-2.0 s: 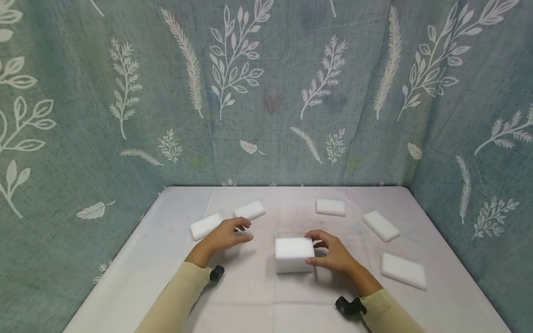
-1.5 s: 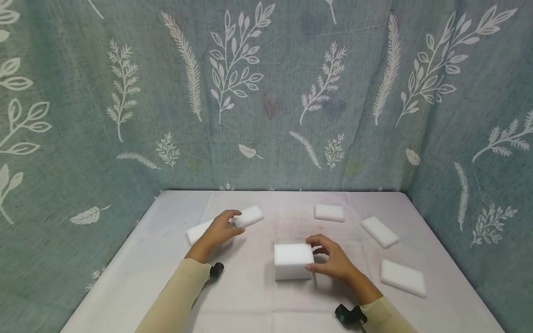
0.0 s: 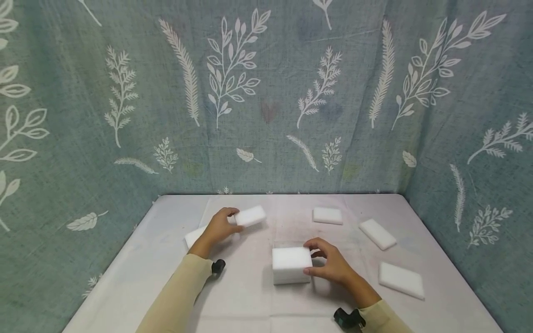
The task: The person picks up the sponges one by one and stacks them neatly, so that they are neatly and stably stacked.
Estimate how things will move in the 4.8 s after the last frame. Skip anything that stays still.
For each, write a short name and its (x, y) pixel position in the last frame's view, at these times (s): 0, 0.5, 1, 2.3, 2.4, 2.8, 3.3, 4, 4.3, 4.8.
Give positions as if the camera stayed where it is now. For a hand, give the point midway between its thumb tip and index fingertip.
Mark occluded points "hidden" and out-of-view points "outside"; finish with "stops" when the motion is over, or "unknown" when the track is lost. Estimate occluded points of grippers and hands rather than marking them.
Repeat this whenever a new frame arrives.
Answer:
white rectangular sponge: (250, 216) (254, 217) (259, 222) (270, 233) (273, 234) (280, 238) (285, 242) (291, 246) (292, 249) (292, 252)
left hand: (233, 218) (236, 221) (240, 226) (250, 239) (253, 241) (260, 244) (264, 247) (269, 252) (270, 255) (271, 258)

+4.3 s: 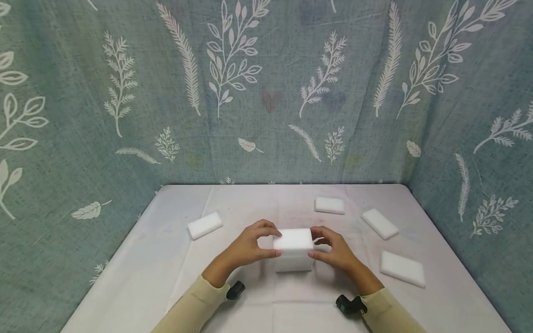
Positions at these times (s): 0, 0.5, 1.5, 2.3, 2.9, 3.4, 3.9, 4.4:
left hand: (272, 245) (272, 248) (271, 250) (271, 250) (257, 246) (224, 232) (207, 223) (192, 223)

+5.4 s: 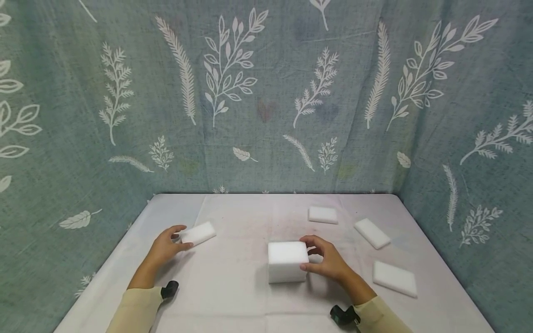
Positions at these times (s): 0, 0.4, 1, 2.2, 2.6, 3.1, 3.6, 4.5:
white rectangular sponge: (198, 234) (198, 234) (198, 232) (201, 231) (207, 230) (222, 228) (242, 228) (262, 238)
left hand: (181, 236) (180, 237) (180, 237) (181, 234) (189, 234) (203, 233) (220, 237) (239, 244)

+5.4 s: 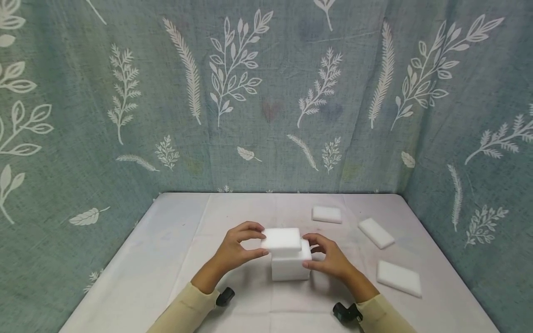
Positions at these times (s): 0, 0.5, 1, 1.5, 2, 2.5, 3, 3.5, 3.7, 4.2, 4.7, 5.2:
white rectangular sponge: (281, 240) (287, 241) (291, 244) (293, 245) (293, 245) (293, 245) (292, 246) (293, 246) (292, 246) (291, 246) (285, 242) (285, 242)
left hand: (256, 245) (263, 247) (266, 249) (267, 251) (267, 251) (267, 252) (270, 252) (270, 256) (269, 257) (267, 256) (262, 255) (261, 252)

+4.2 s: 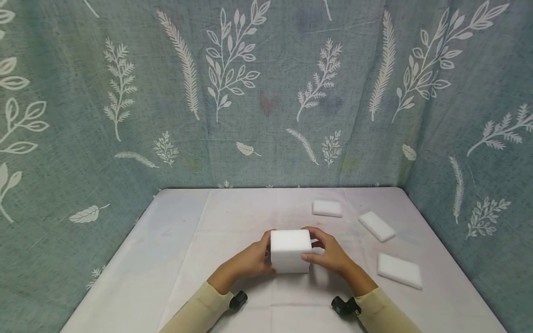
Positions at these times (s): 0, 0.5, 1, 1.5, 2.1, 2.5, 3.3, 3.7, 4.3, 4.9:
left hand: (267, 252) (262, 250) (261, 247) stops
right hand: (291, 241) (285, 238) (290, 240) (303, 233) (315, 215) (321, 205) (321, 209) stops

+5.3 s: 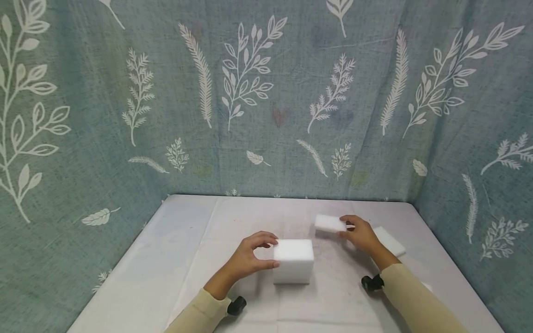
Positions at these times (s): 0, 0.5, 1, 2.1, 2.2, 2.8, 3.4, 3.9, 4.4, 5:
white rectangular sponge: (331, 224) (329, 224) (321, 222) (308, 234) (307, 235) (302, 240) (297, 243) stops
right hand: (328, 225) (326, 225) (319, 225) (309, 237) (308, 239) (303, 244) (297, 246) stops

